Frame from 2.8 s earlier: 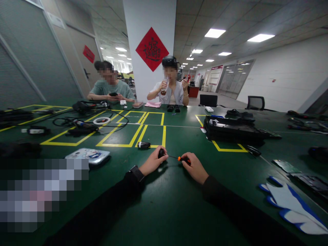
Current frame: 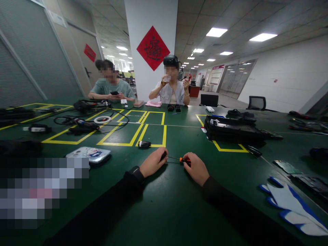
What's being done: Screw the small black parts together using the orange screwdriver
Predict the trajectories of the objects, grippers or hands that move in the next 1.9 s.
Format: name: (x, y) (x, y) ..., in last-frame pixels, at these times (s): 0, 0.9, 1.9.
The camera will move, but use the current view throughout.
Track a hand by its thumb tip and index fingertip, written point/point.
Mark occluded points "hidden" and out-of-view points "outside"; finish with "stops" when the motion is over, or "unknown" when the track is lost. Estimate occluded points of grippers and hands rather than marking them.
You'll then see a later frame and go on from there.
small black part with white band: (163, 156) (166, 155) (192, 148)
left hand: (167, 157)/(168, 155) (166, 148)/(171, 142) (168, 156)/(168, 150)
right hand: (186, 162)/(184, 160) (168, 164)/(171, 149) (190, 153)/(191, 146)

